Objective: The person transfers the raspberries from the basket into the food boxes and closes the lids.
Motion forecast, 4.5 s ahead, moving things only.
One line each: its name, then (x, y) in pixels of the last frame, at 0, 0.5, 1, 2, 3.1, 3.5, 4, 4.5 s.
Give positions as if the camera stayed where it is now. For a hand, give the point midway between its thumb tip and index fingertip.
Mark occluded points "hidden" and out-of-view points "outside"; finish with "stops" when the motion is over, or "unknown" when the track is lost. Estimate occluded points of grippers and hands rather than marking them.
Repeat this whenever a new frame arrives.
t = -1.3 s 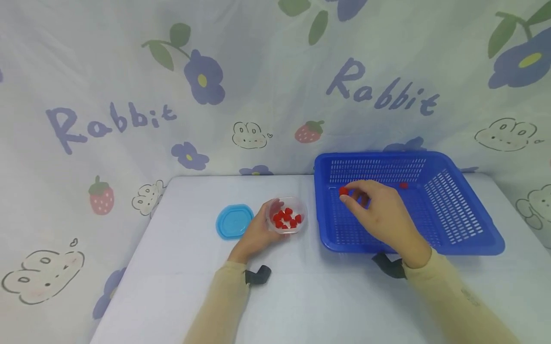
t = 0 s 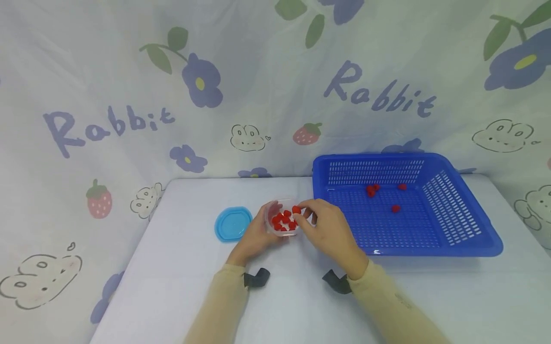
red raspberry: (296, 209) (284, 214) (271, 218) (275, 214) (280, 216) hidden hidden hidden
right hand: (288, 213) (275, 216) (261, 220) (268, 214) (267, 216) (262, 218) (264, 216) (281, 208)

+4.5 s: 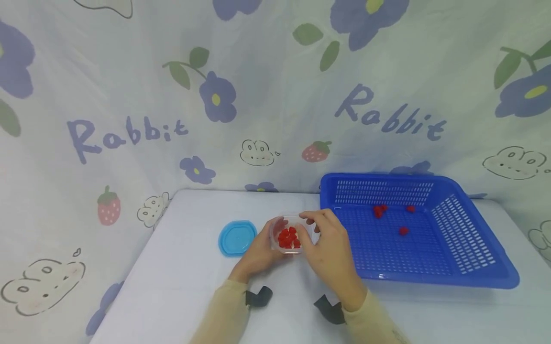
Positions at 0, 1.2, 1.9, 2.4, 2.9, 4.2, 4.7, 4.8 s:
right hand: (289, 223) (340, 206) (367, 184) (380, 178) (383, 180) (378, 203) (377, 208) (378, 208)

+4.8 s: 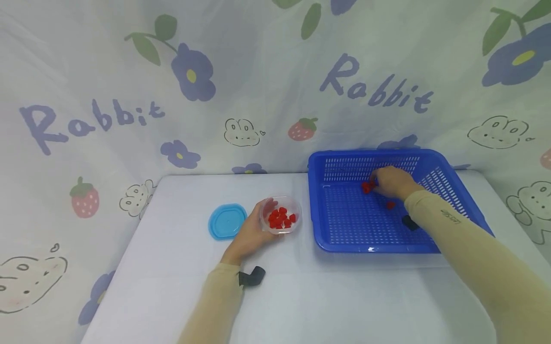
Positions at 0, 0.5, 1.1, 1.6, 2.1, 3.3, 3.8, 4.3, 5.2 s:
red raspberry: (372, 184) (372, 184) (372, 184) (372, 181) (372, 175) (353, 172) (344, 177) (332, 189) (305, 206)
right hand: (365, 187) (367, 187) (366, 184) (366, 181) (365, 178) (344, 177) (336, 182) (324, 193) (296, 211)

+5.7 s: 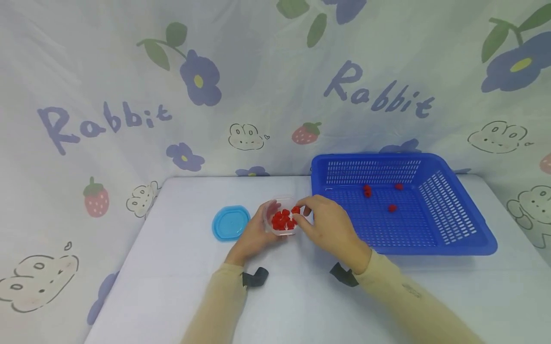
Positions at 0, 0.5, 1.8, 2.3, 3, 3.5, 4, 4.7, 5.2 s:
red raspberry: (296, 210) (285, 213) (285, 214) (286, 214) hidden hidden hidden hidden hidden
right hand: (287, 215) (275, 216) (274, 215) (273, 215) (276, 215) (283, 209) (294, 200) (313, 187) (336, 173)

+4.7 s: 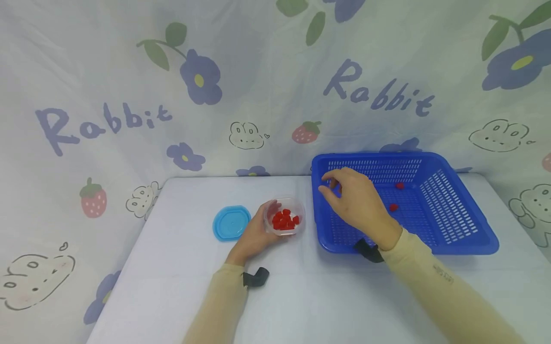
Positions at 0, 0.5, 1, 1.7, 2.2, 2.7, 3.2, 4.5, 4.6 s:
right hand: (313, 187) (336, 172) (355, 163) (381, 161) (389, 169) (391, 180) (393, 185) stops

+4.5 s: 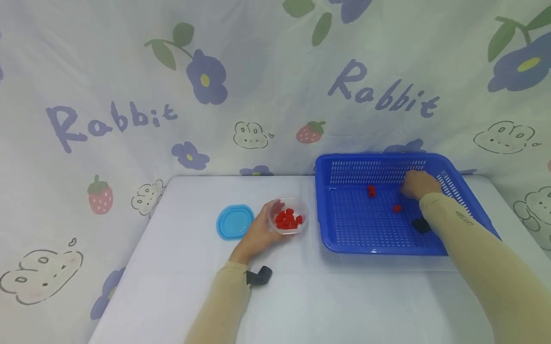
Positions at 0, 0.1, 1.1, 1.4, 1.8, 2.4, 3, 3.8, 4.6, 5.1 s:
red raspberry: hidden hidden (395, 178) (391, 176) (383, 172) (371, 173) (361, 179) (347, 194) (319, 210) (302, 210)
right hand: (400, 188) (400, 188) (391, 182) (385, 177) (376, 174) (363, 179) (353, 185) (338, 201) (310, 216) (292, 216)

